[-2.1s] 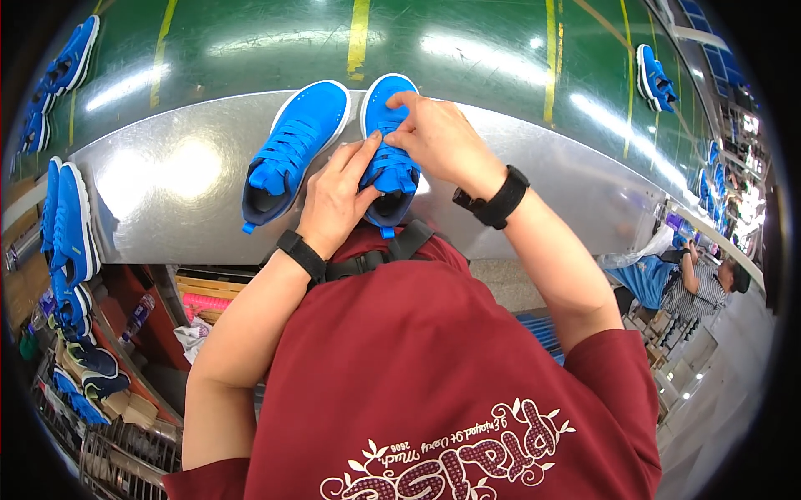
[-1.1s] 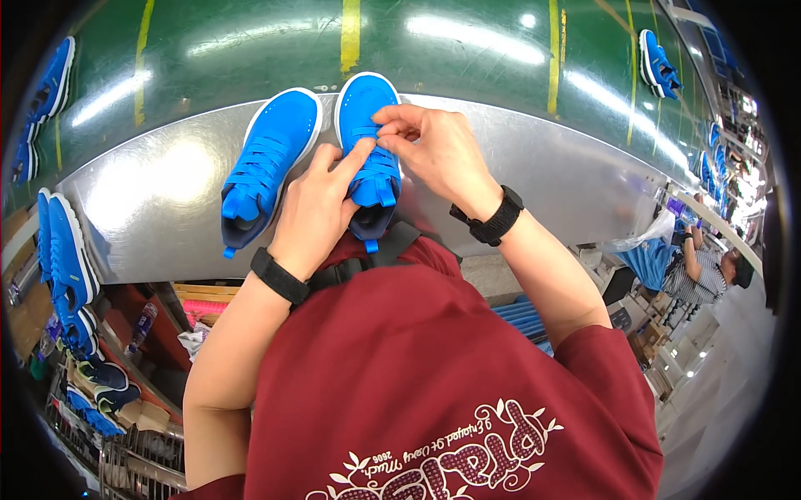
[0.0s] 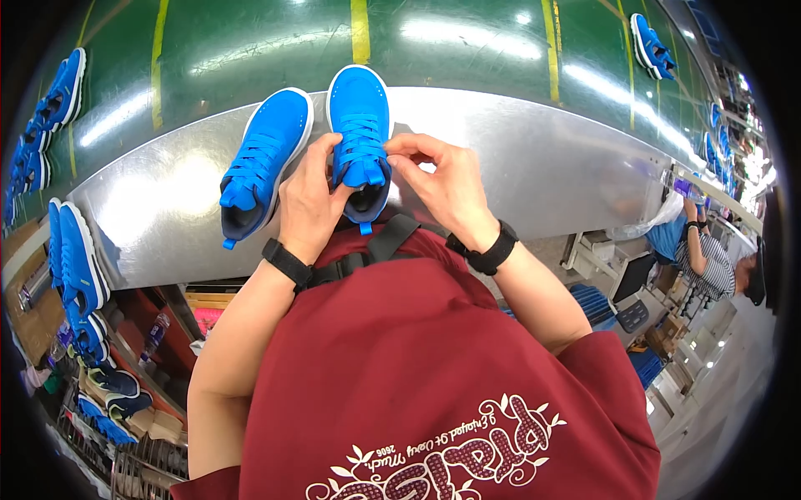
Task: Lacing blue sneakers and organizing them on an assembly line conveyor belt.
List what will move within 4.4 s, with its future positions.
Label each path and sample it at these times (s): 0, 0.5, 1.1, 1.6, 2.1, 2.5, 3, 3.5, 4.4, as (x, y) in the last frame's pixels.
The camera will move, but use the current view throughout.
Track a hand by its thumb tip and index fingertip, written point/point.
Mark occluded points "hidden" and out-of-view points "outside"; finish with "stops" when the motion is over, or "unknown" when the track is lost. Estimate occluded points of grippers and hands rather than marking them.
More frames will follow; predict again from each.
left hand: (353, 178)/(333, 135) (350, 174)/(336, 123) (353, 177)/(336, 125) (354, 176)/(341, 128) (345, 179)/(339, 127) (341, 150)/(341, 128) (329, 139)/(345, 116) (360, 188)/(344, 140) (353, 191)/(335, 125)
right hand: (400, 157)/(394, 143) (399, 155)/(387, 120) (401, 158)/(395, 133) (401, 160)/(395, 122) (374, 185)/(399, 122) (371, 181)/(396, 121) (374, 185)/(398, 126) (375, 185)/(400, 124) (387, 138)/(380, 116)

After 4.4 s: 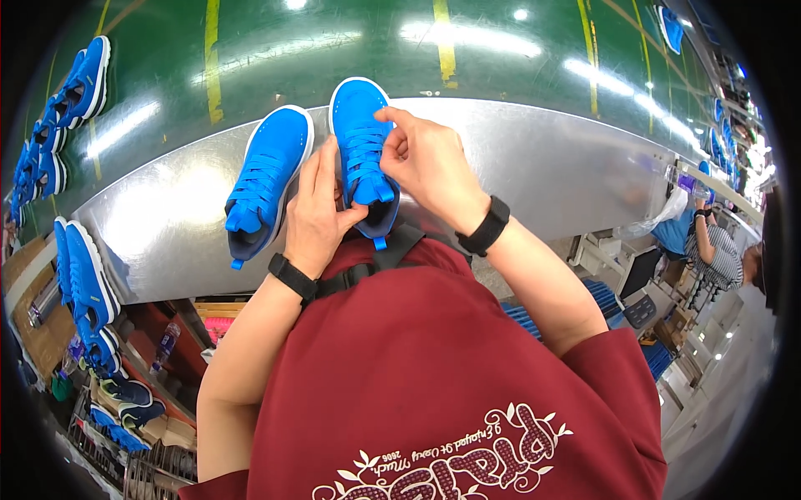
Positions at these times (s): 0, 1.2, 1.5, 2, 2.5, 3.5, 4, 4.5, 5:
blue sneaker with white sole (right foot): (364, 154) (361, 151) (357, 155) (351, 154) (338, 159) (319, 168) stops
blue sneaker with white sole (left foot): (268, 179) (268, 179) (268, 179) (268, 163) (269, 159) (284, 185) (288, 185) (281, 184) (284, 177)
left hand: (358, 203)/(337, 139) (356, 191)/(342, 139) (286, 252)/(271, 238) (311, 219)/(300, 199) (292, 173)/(246, 140) (299, 214)/(260, 175) (302, 217)/(263, 178) (263, 211)/(262, 193) (258, 207)/(259, 188)
right hand: (389, 150)/(381, 127) (366, 234)/(394, 147) (383, 223)/(405, 169) (362, 225)/(349, 200) (351, 235)/(336, 203) (310, 188)/(298, 171) (322, 173)/(302, 152) (318, 272)/(305, 240) (322, 244)/(319, 235)

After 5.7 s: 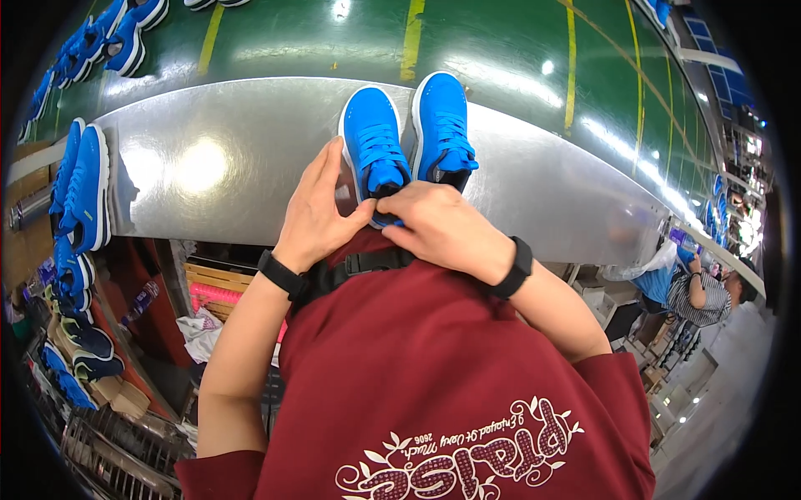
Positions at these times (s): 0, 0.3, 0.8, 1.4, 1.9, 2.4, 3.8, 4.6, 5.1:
blue sneaker with white sole (right foot): (443, 130) (443, 130) (443, 130) (443, 130) (443, 130) (443, 130) (443, 130) (537, 131) (592, 25)
blue sneaker with white sole (left foot): (376, 146) (380, 149) (380, 151) (382, 153) (381, 151) (383, 149) (403, 142) (505, 102) outside
left hand: (365, 203)/(335, 141) (379, 203)/(360, 138) (380, 201)/(353, 133) (378, 201)/(354, 132) (348, 164)/(350, 138) (366, 144)/(368, 127) (390, 220)/(405, 189) (506, 170)/(493, 142) (575, 39)/(578, 19)
right hand: (393, 232)/(386, 210) (422, 169)/(418, 156) (409, 160)/(400, 143) (426, 178)/(406, 139) (418, 170)/(420, 135) (387, 197)/(411, 150) (424, 188)/(431, 156) (578, 236)/(589, 232) (578, 206)/(591, 194)

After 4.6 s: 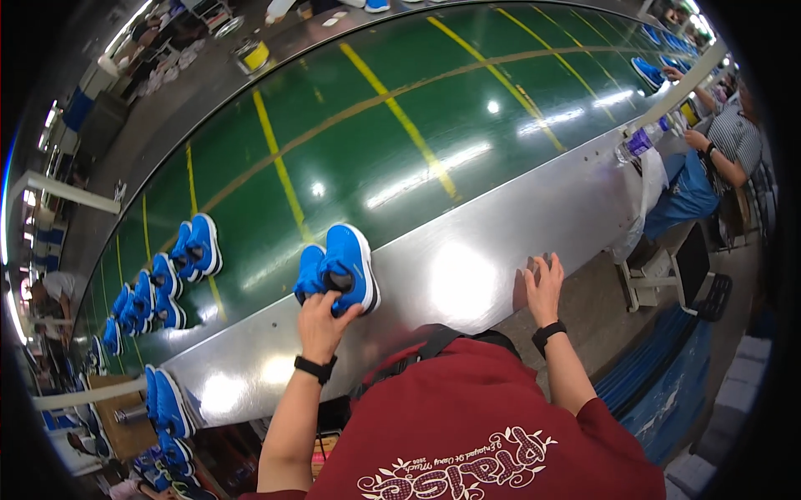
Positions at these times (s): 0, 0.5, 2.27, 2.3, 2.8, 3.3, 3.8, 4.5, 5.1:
blue sneaker with white sole (right foot): (352, 266) (350, 123) hidden hidden (215, 243) (220, 230) (248, 270) (218, 359) (183, 373)
blue sneaker with white sole (left foot): (312, 274) (317, 126) hidden hidden (197, 254) (196, 238) (219, 280) (202, 371) (180, 396)
left hand: (360, 307)/(338, 297) (340, 158)/(327, 142) (315, 364)/(308, 351) (310, 363)/(304, 351) (268, 331)/(266, 322) (242, 256)/(223, 233) (269, 291)/(256, 282) (248, 385)/(233, 382) (203, 321)/(186, 308)
right hand: (528, 274)/(537, 260) (497, 254)/(499, 232) (457, 249)/(472, 219) (458, 249)/(471, 219) (438, 283)/(447, 256) unknown

